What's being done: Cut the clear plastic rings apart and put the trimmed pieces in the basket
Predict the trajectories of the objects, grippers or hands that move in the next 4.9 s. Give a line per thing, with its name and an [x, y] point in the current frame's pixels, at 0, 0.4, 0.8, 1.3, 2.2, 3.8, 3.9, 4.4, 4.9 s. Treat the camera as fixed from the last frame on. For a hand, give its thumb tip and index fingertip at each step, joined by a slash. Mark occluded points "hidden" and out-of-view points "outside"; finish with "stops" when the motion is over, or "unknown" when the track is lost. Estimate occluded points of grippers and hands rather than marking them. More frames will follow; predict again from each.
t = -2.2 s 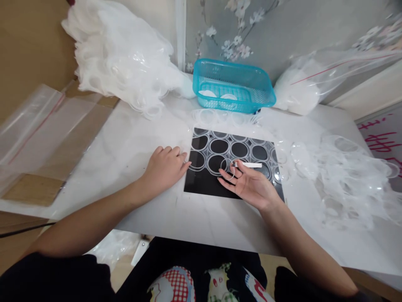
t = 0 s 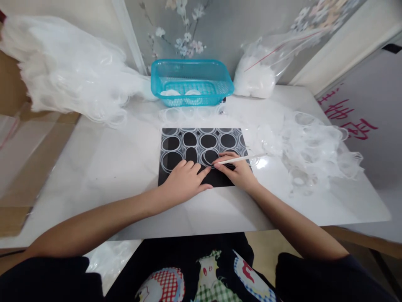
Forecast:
white-handled craft knife: [237, 159] [238, 161] [228, 190] [260, 135] [262, 162] [280, 157] [278, 163] [309, 132] [266, 126]
left hand: [212, 185]/[209, 167] [213, 186]/[208, 167] [212, 190]/[207, 168] [217, 191]/[209, 167] [233, 187]/[228, 164] [251, 185]/[243, 161] [253, 184]/[241, 162] [253, 184]/[248, 168] [225, 149]/[229, 124]
right hand: [216, 163]/[213, 163] [215, 165]/[212, 164] [215, 174]/[208, 176] [240, 125]/[235, 128] [239, 164]/[235, 163] [254, 157]/[250, 157] [252, 162]/[246, 161] [283, 121]/[274, 126] [249, 132]/[239, 138]

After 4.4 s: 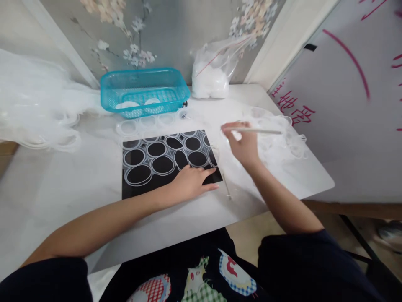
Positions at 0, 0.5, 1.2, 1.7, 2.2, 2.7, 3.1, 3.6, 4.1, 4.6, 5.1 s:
white-handled craft knife: [251, 130] [192, 138] [154, 129] hidden hidden hidden [205, 203] [195, 218] [203, 214] [211, 215] hidden
sheet of joined clear plastic rings: [166, 145] [135, 154] stops
bunch of cut clear plastic rings: hidden [174, 164] [135, 165] [116, 156] [104, 168] [141, 177] [117, 188] [98, 207] [101, 207] [87, 212] [87, 204]
left hand: [218, 185]/[215, 169] [162, 164]/[165, 138] [128, 162]/[122, 172] [96, 153]/[91, 178] [100, 151]/[122, 169] [156, 212]/[166, 209] [94, 180]/[117, 159] [87, 188]/[110, 179] [83, 188]/[104, 164] [28, 205]/[82, 192] [98, 224]/[63, 274]
right hand: [230, 123]/[225, 129] [177, 145]/[174, 151] [143, 126]/[143, 148] [198, 89]/[137, 148] unknown

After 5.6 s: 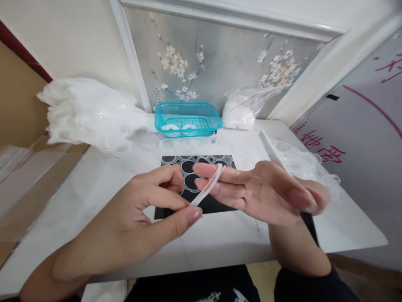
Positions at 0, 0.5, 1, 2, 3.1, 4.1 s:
white-handled craft knife: [286, 172] [297, 175] [302, 167] [256, 192] [236, 165] [237, 178]
bunch of cut clear plastic rings: [208, 186] [210, 181] [210, 183] [192, 177] [193, 178] [200, 177]
left hand: [196, 208]/[184, 233] [197, 201]/[193, 217] [197, 216]/[212, 217] [185, 179]/[197, 149] [201, 190]/[195, 200] [193, 175]/[203, 165]
right hand: [316, 209]/[307, 216] [325, 209]/[327, 219] [306, 147]/[275, 171] [252, 240]/[236, 242] [218, 176]/[207, 178] [215, 209]/[203, 210]

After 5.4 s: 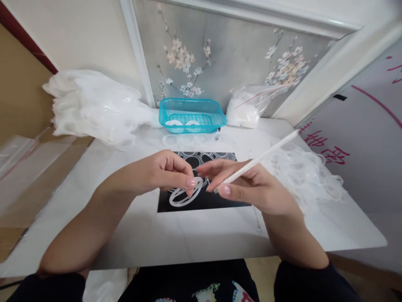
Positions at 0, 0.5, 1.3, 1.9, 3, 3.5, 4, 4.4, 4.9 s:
white-handled craft knife: [251, 164] [244, 166] [251, 170] [236, 168] [234, 153] [228, 153] [246, 166] [252, 163] [252, 164]
bunch of cut clear plastic rings: [186, 192] [194, 193] [188, 201] [182, 197] [201, 163] [176, 138] [173, 120] stops
left hand: [196, 187]/[187, 199] [188, 197]/[178, 207] [182, 206]/[170, 215] [187, 194]/[177, 210] [169, 149]/[182, 157] [181, 132]/[180, 140] [179, 114]/[176, 114] [177, 125]/[168, 126] [171, 126]/[166, 125]
right hand: [219, 191]/[210, 189] [218, 197]/[209, 196] [232, 204]/[220, 204] [235, 184]/[228, 190] [231, 149]/[231, 151] [216, 153]/[214, 156] [236, 166]/[233, 168] [244, 164]/[240, 167] [245, 164]/[241, 167]

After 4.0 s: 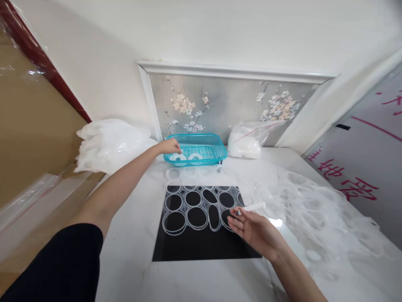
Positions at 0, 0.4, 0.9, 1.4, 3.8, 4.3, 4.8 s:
white-handled craft knife: [251, 208] [257, 205] [258, 206] [259, 207] hidden [311, 215] [296, 226]
sheet of joined clear plastic rings: [202, 197] [202, 197] [202, 197] [202, 197] [202, 198] [201, 199] [204, 215]
left hand: [185, 149]/[183, 149] [183, 159]/[175, 160] [178, 160]/[173, 158] [176, 160]/[173, 159] [156, 226]/[150, 230] [152, 224]/[146, 229] [166, 263]/[158, 258]
right hand: [241, 207]/[238, 209] [249, 206]/[245, 208] stops

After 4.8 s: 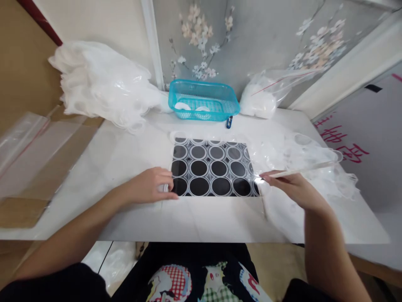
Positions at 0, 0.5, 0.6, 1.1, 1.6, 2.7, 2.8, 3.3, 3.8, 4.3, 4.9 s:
white-handled craft knife: [298, 169] [197, 157] [197, 159] [196, 160] [198, 161] [229, 165] [225, 166] [222, 191] [242, 157] [245, 168] [306, 125]
left hand: [177, 197]/[169, 194] [180, 180]/[178, 161] [176, 177]/[176, 159] [173, 188]/[176, 184] [171, 188]/[177, 182] [198, 202]/[197, 180] [200, 201]/[197, 180] [201, 201]/[198, 180] [203, 205]/[198, 180] [225, 202]/[218, 177] [223, 197]/[218, 178]
right hand: [262, 178]/[259, 178] [178, 173]/[180, 175] [179, 173]/[181, 175] [179, 174]/[180, 175] [180, 174]/[180, 175] [205, 174]/[204, 176] [204, 175]/[203, 176] [203, 183]/[198, 183] [223, 153]/[219, 155] [224, 173]/[221, 173] [270, 123]/[259, 120]

